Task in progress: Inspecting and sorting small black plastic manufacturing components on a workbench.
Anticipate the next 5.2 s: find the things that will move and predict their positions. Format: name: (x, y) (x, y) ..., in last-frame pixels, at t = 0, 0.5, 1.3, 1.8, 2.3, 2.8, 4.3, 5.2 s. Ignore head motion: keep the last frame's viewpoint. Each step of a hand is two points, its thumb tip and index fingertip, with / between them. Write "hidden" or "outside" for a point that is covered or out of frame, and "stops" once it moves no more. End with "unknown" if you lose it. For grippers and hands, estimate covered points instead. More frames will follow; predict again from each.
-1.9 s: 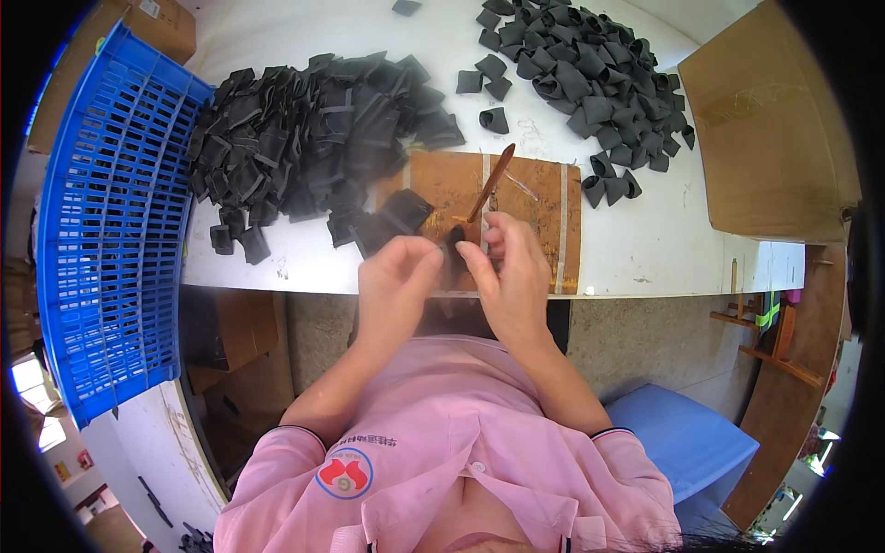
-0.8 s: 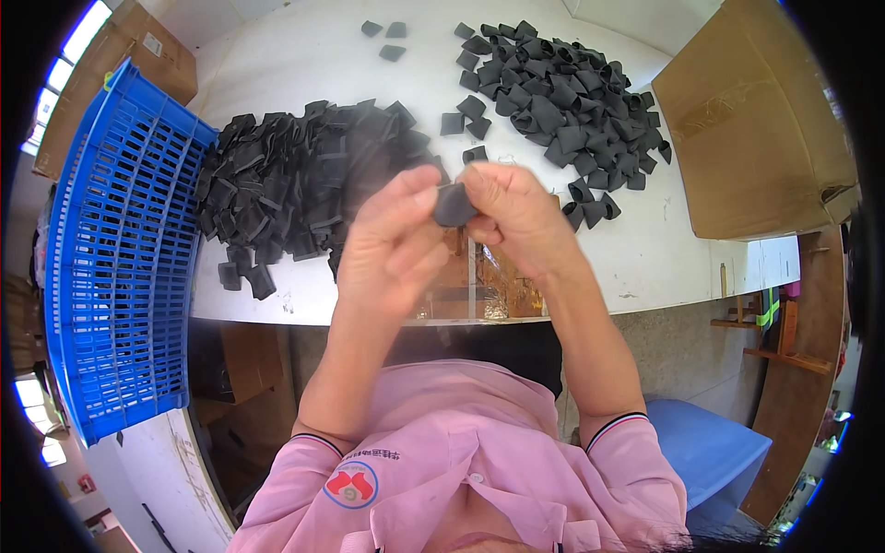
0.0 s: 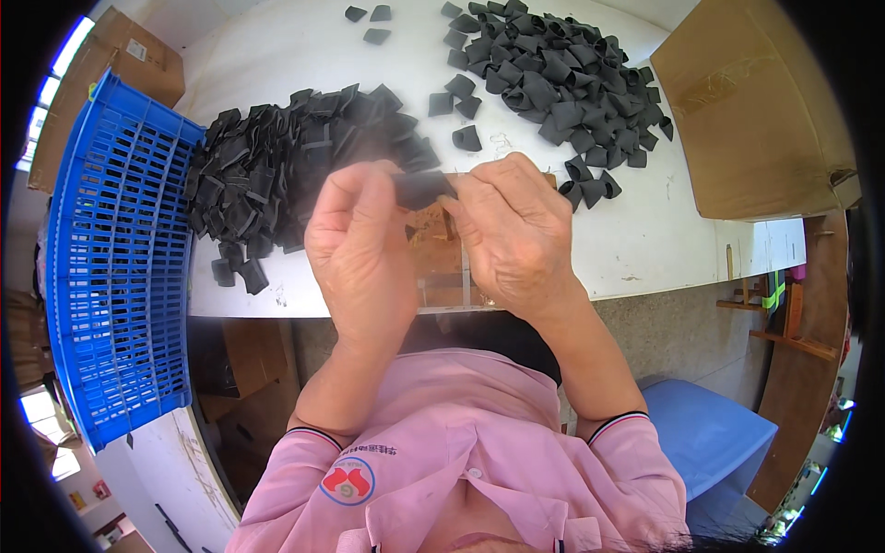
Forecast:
small black sleeve piece: (423, 189) (597, 46) hidden hidden hidden hidden hidden hidden
small black sleeve piece: (393, 232) (393, 232) (396, 229) (414, 236) (443, 247) (434, 216) (427, 181) (447, 182)
left hand: (361, 180)/(379, 174) (395, 236)/(393, 213) (381, 253)/(387, 243) (401, 236)/(403, 241) (423, 243)/(425, 233) (380, 191)/(425, 160) (425, 192)/(425, 168) (425, 186)/(430, 174)
right hand: (457, 202)/(461, 182) (528, 145)/(514, 155) (446, 270)/(443, 280) (425, 265)/(433, 256) (461, 242)/(460, 238) (455, 165)/(461, 210) (447, 209)/(475, 206) (448, 197)/(466, 189)

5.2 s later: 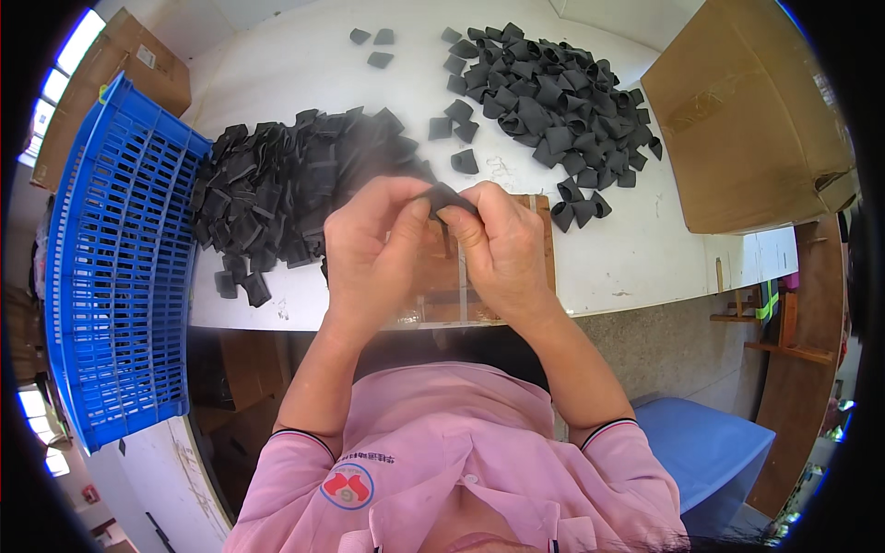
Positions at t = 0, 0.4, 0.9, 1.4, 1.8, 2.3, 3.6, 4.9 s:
small black sleeve piece: hidden hidden (393, 253) (433, 241) (437, 245) (432, 252) (439, 201) (419, 202)
left hand: (427, 204)/(431, 193) (423, 205)/(421, 196) (393, 279)/(396, 269) (432, 267)/(428, 261) (424, 260)/(410, 241) (404, 246)/(402, 216) (419, 206)/(421, 196) (397, 205)/(410, 190)
right hand: (447, 215)/(464, 207) (438, 218)/(459, 206) (529, 148)/(515, 161) (444, 265)/(448, 253) (451, 260)/(455, 253) (447, 234)/(450, 262) (436, 215)/(453, 206) (456, 218)/(462, 210)

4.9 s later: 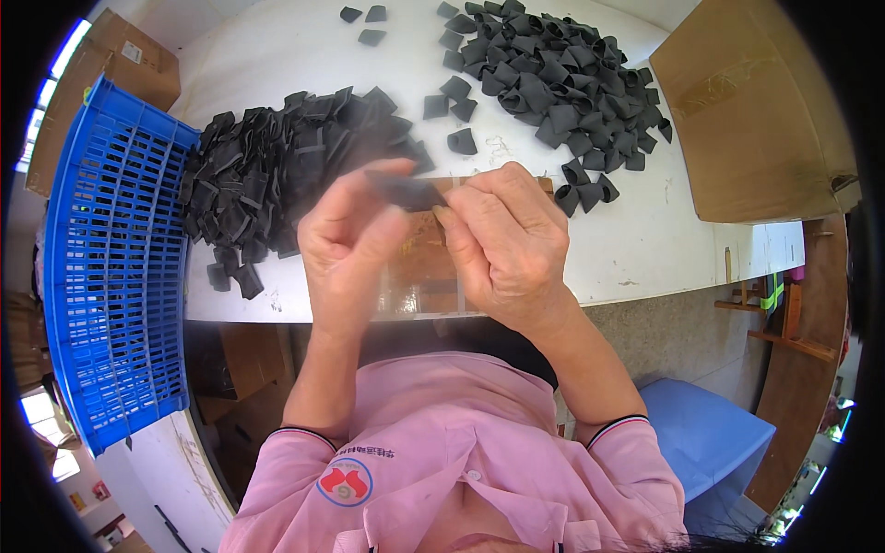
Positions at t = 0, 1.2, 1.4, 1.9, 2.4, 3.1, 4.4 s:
small black sleeve piece: hidden (379, 257) (393, 267) (416, 279) (424, 289) (422, 272) (397, 193)
left hand: (382, 197)/(398, 178) (371, 280)/(368, 281) (400, 288)/(400, 290) (418, 285)/(418, 291) (414, 284)/(414, 285) (409, 269)/(405, 254) (337, 181)/(352, 177)
right hand: (449, 208)/(456, 201) (417, 287)/(421, 280) (404, 296)/(416, 278) (433, 274)/(434, 275) (429, 280)/(429, 281) (443, 263)/(438, 267) (434, 206)/(445, 171)

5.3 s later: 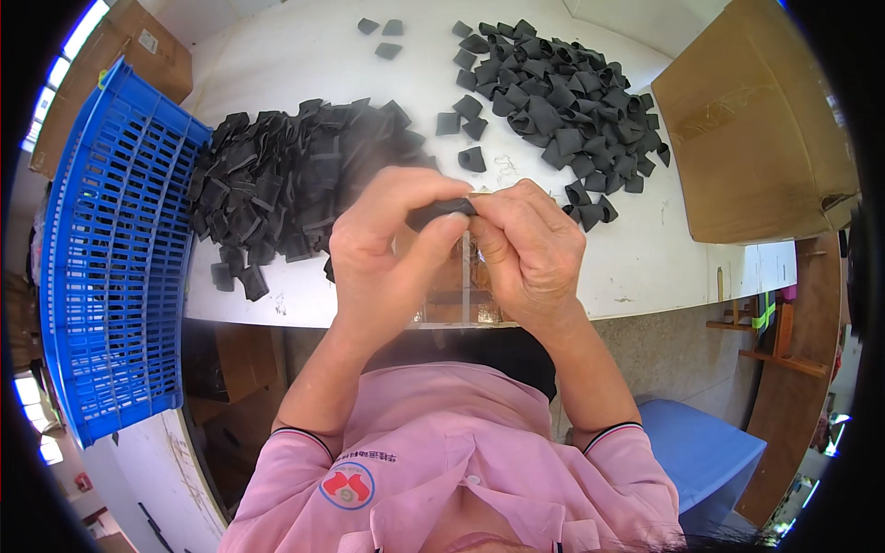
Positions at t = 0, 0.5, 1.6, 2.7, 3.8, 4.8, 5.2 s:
small black sleeve piece: (440, 213) (434, 212) (489, 156) hidden hidden hidden hidden
small black sleeve piece: hidden hidden hidden (454, 322) (449, 269) (437, 206) (435, 209)
left hand: (451, 216)/(446, 178) (441, 223)/(441, 202) (376, 230)/(376, 212) (428, 309)/(432, 300) (412, 251)/(422, 221) (379, 188)/(392, 190) (377, 189)/(398, 197)
right hand: (469, 220)/(476, 206) (456, 222)/(459, 206) (501, 169)/(501, 166) (453, 302)/(449, 303) (473, 239)/(464, 262) (451, 225)/(468, 204) (450, 231)/(469, 218)

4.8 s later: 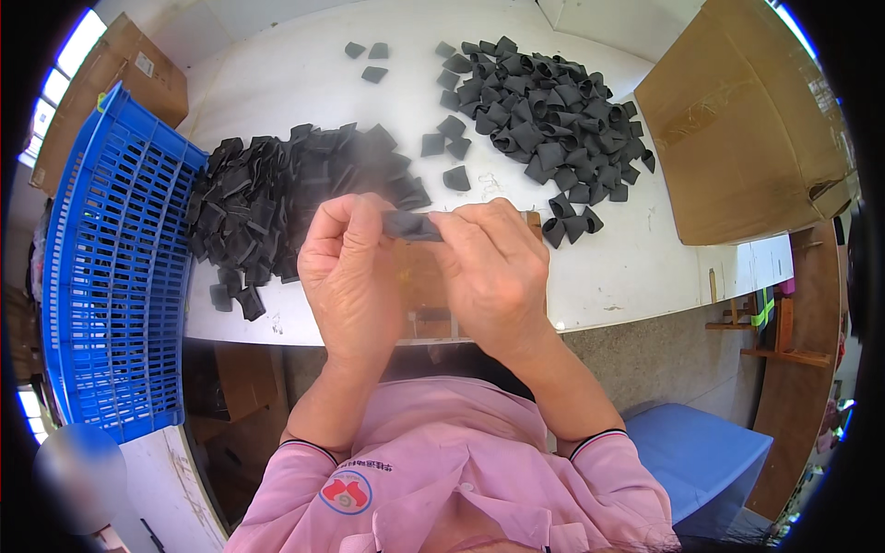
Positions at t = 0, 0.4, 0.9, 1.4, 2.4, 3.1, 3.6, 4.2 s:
small black sleeve piece: (411, 225) (410, 228) (409, 223) (532, 109) hidden hidden hidden hidden
bunch of flat black pieces: (408, 192) (408, 192) (408, 192) (410, 193) (387, 256) (389, 265) (390, 258) (398, 258)
left hand: (360, 210)/(373, 211) (359, 211)/(379, 218) (422, 238)/(423, 219) (409, 205)/(397, 182) (396, 295)/(400, 274) (355, 285)/(357, 273) (386, 276)/(375, 255) (393, 269)/(391, 263)
right hand: (431, 243)/(445, 222) (430, 248)/(447, 235) (435, 242)/(446, 227) (527, 156)/(507, 160) (489, 255)/(472, 269) (461, 301)/(452, 310) (448, 306)/(443, 312) (448, 305)/(443, 312)

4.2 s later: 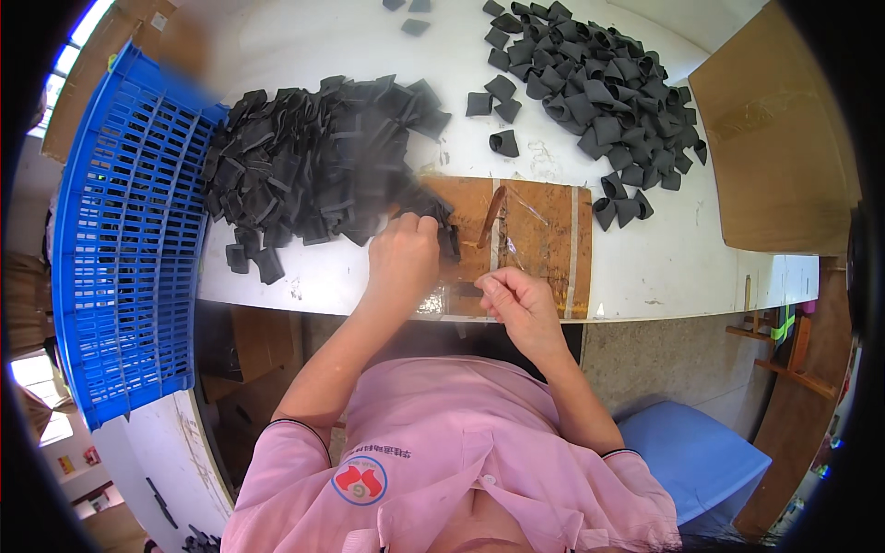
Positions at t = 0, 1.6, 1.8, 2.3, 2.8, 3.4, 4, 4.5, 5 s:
bunch of flat black pieces: (436, 225) hidden hidden (455, 245) stops
small black sleeve piece: hidden (490, 221) (496, 218) (469, 190) (458, 187) (465, 201) (483, 198) (545, 182) (509, 262)
left hand: (429, 237)/(427, 230) (456, 191)/(480, 177) (473, 187)/(470, 142) (413, 183)/(429, 176) (413, 177)/(423, 176) (422, 188)/(427, 185) (473, 198)/(484, 185) (431, 225)/(425, 174) (483, 268)/(478, 266)
right hand: (487, 282)/(480, 289) (503, 175)/(508, 217) (516, 189)/(515, 185) (488, 218)/(508, 202) (485, 219)/(499, 203) (489, 221)/(498, 204) (491, 225)/(511, 218) (543, 218)/(550, 242) (522, 289)/(539, 279)

